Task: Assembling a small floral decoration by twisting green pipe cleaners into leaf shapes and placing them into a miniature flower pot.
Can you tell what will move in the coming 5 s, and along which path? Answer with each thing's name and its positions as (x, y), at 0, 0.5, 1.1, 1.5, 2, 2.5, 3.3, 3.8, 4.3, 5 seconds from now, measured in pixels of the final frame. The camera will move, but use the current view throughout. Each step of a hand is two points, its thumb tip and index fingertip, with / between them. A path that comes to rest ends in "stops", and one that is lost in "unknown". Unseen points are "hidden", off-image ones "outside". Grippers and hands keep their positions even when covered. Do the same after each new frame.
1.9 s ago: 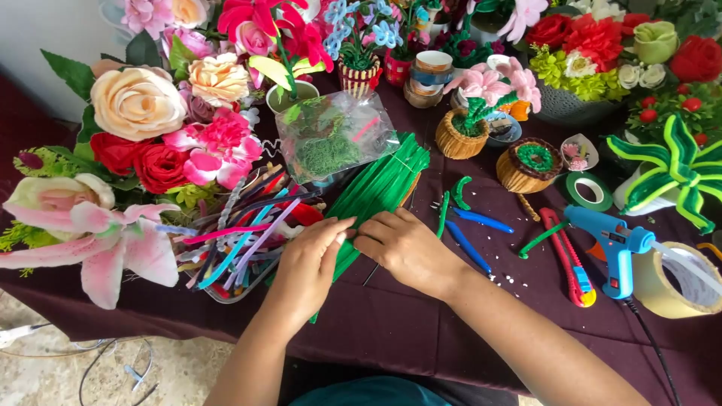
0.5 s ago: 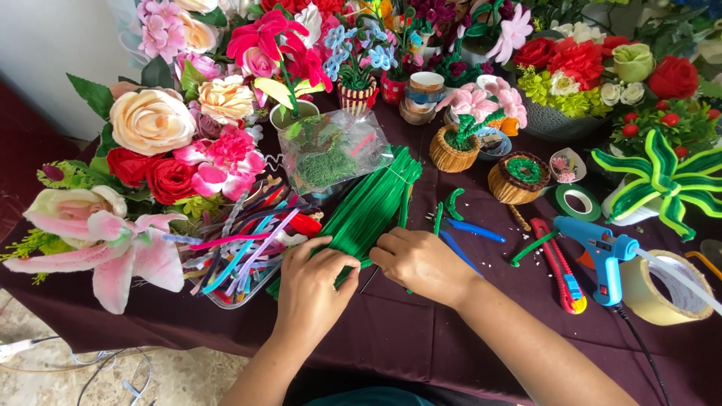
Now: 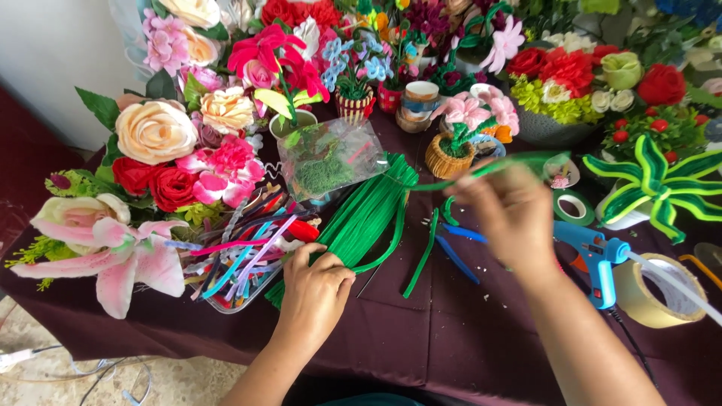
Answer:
green pipe cleaner: (474, 175) (472, 262) (432, 168) (433, 184) (437, 202) (450, 209) (454, 231) (424, 192) (422, 184) (418, 190)
left hand: (350, 280)/(349, 284) (449, 183)/(458, 160) (430, 137)/(451, 126) (432, 150)/(447, 141) (433, 151)/(449, 152) (457, 170)/(476, 173) (475, 192)/(483, 213) (413, 151)/(430, 155) (407, 149)/(421, 151) (403, 147)/(418, 148)
right hand: (467, 187)/(464, 183) (504, 248)/(493, 217) (430, 192)/(426, 199) (433, 200)/(427, 210) (470, 183)/(463, 182) (487, 175)/(485, 174) (479, 182)/(476, 180) (451, 193)/(436, 201) (443, 197)/(433, 207) (426, 204)/(420, 206)

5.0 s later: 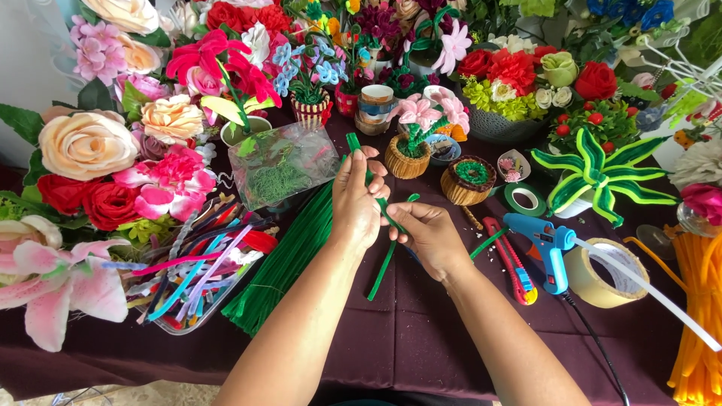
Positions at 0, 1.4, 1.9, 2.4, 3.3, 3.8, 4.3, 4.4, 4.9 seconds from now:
blue-handled cutting pliers: (411, 253) (411, 253) (411, 253) (411, 253) (438, 201) (429, 205) (431, 205) (430, 205) (422, 221)
green pipe cleaner: (377, 194) (354, 176) (375, 177) (376, 163) (345, 155) (356, 160) (361, 165) (360, 164) (326, 153)
left hand: (358, 152)/(373, 152) (333, 147)/(348, 144) (355, 149)/(371, 144) (402, 172)/(403, 164) (373, 153)/(365, 143) (382, 157)/(376, 149) (385, 161)/(381, 152) (384, 160)/(380, 151) (355, 148)/(348, 136)
right hand: (385, 208)/(381, 210) (385, 216)/(376, 220) (410, 206)/(401, 202) (411, 242)/(425, 205) (443, 210)/(406, 201) (442, 204)/(392, 202) (446, 203)/(401, 202) (441, 204)/(402, 205) (410, 246)/(424, 213)

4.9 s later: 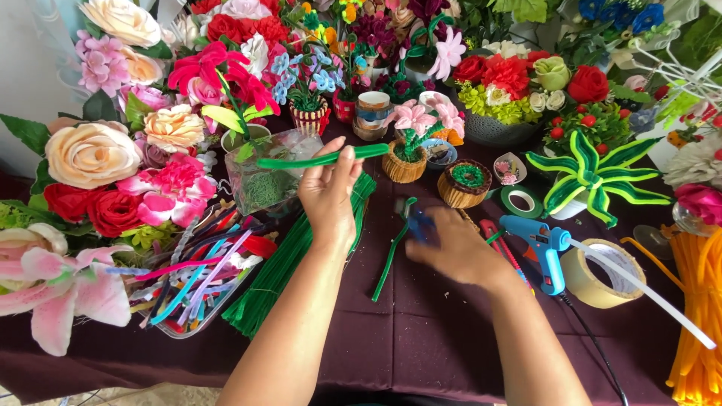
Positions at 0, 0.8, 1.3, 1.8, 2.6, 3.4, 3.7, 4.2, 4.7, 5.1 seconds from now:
blue-handled cutting pliers: (419, 223) (420, 266) stops
green pipe cleaner: (324, 158) (426, 147) (387, 171) (401, 197) (403, 185) (401, 189) (402, 191) (397, 187) (386, 186) (359, 187)
cut green pipe cleaner half: hidden (380, 178) (386, 254) stops
left hand: (352, 153)/(345, 142) (403, 202)/(395, 170) (385, 166)/(384, 154) (398, 181)/(400, 168) (410, 184)/(409, 164) (403, 176)/(405, 167) (402, 175)/(405, 169) (398, 172)/(402, 165) (385, 168)/(388, 159) (355, 165)/(357, 145)
right hand: (407, 248)/(421, 216) (442, 186)/(436, 184) (410, 211)/(401, 216) (407, 214)/(404, 201) (405, 201)/(402, 202) (400, 203)/(404, 200) (400, 204)/(404, 202) (399, 203)/(396, 202) (408, 203)/(401, 203) (409, 237)/(409, 235)

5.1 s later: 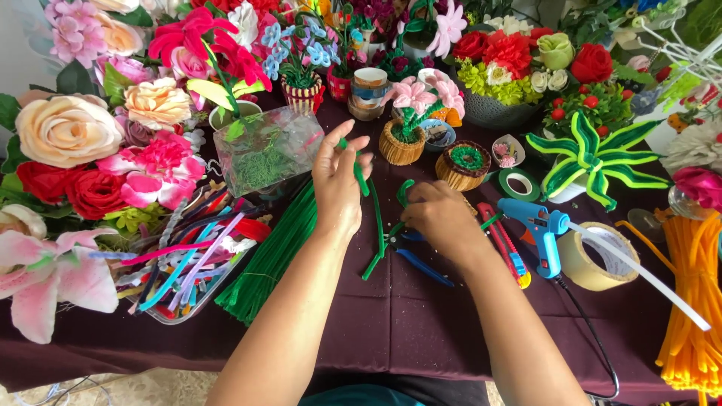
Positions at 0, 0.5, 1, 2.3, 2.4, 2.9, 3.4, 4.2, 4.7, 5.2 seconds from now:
green pipe cleaner: (355, 168) (374, 174) hidden (377, 200) (372, 190) (386, 196) stops
cut green pipe cleaner half: (377, 217) (419, 166) (375, 150) (400, 192) (393, 179) (406, 170) (403, 180) (410, 180) (402, 179) (403, 183)
short green pipe cleaner: (376, 258) (409, 169) (397, 128) stops
left hand: (352, 146)/(353, 124) (375, 138)/(385, 148) (385, 143)/(389, 135) (405, 161)/(403, 143) (403, 160)/(400, 142) (406, 158)/(416, 147) (414, 165)/(416, 152) (416, 164)/(421, 152) (398, 158)/(404, 146) (402, 158)/(408, 147)
right hand: (406, 221)/(406, 218) (458, 172)/(460, 176) (420, 180)/(418, 169) (402, 202)/(390, 196) (396, 203)/(387, 198) (412, 180)/(405, 189) (413, 180)/(409, 189) (416, 178)/(409, 184) (416, 180)/(409, 182) (410, 185)/(408, 194)

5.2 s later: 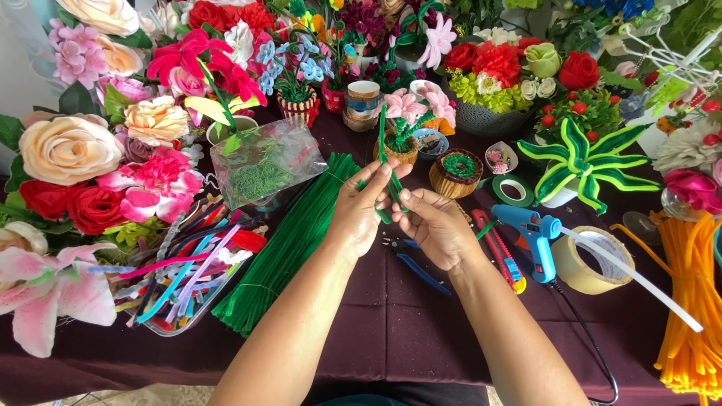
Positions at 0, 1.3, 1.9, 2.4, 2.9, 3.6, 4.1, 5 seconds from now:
green pipe cleaner: (378, 210) (369, 200) (354, 206) (371, 224) (378, 208) (376, 213) stops
cut green pipe cleaner half: (396, 192) (377, 180) (332, 167) (363, 179) (368, 177) (362, 177) (354, 174) (357, 174)
short green pipe cleaner: (381, 135) (381, 134) (376, 147) (385, 203) (398, 178) (394, 184) (386, 183) (388, 180)
left hand: (394, 168)/(400, 157) (368, 160)/(377, 151) (346, 157)/(349, 148) (392, 170)/(394, 175) (397, 173)/(400, 163) (397, 174)/(398, 159) (385, 167)/(386, 153) (388, 166)/(388, 154)
right hand: (403, 193)/(401, 203) (404, 187)/(399, 184) (378, 155)/(369, 143) (384, 210)/(374, 207) (391, 191)/(391, 192) (392, 192)/(391, 195) (393, 193)/(392, 194) (389, 194)/(389, 187)

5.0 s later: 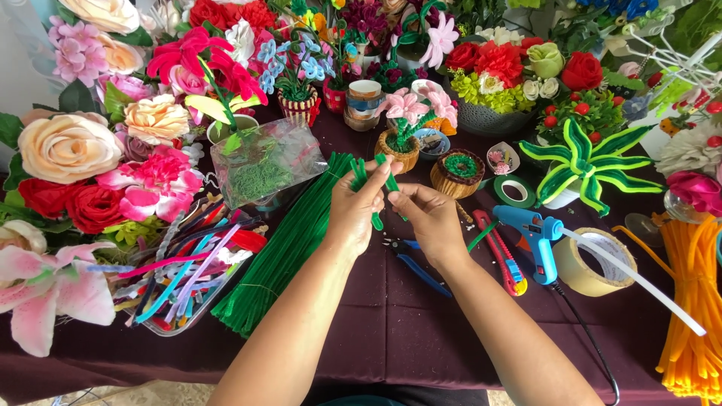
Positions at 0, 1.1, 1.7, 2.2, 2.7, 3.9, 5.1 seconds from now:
green pipe cleaner: (372, 214) (359, 195) (352, 236) (352, 236) (352, 236) (366, 238) (402, 182)
cut green pipe cleaner half: (358, 175) (342, 163) (358, 178) (359, 176) (360, 178) (427, 188) (421, 230)
short green pipe cleaner: (389, 180) (402, 176) (391, 196) (396, 188) (395, 191) (461, 153) (418, 180)
left hand: (389, 166)/(389, 155) (355, 149)/(375, 140) (366, 157)/(366, 146) (362, 154)/(361, 146) (373, 157)/(373, 150) (361, 243)/(348, 220) (393, 192)/(396, 182)
right hand: (390, 194)/(390, 188) (411, 189)/(411, 185) (405, 199)/(401, 199) (406, 197)/(404, 195) (406, 195)/(404, 194) (442, 167)/(438, 172) (404, 194)/(406, 190)

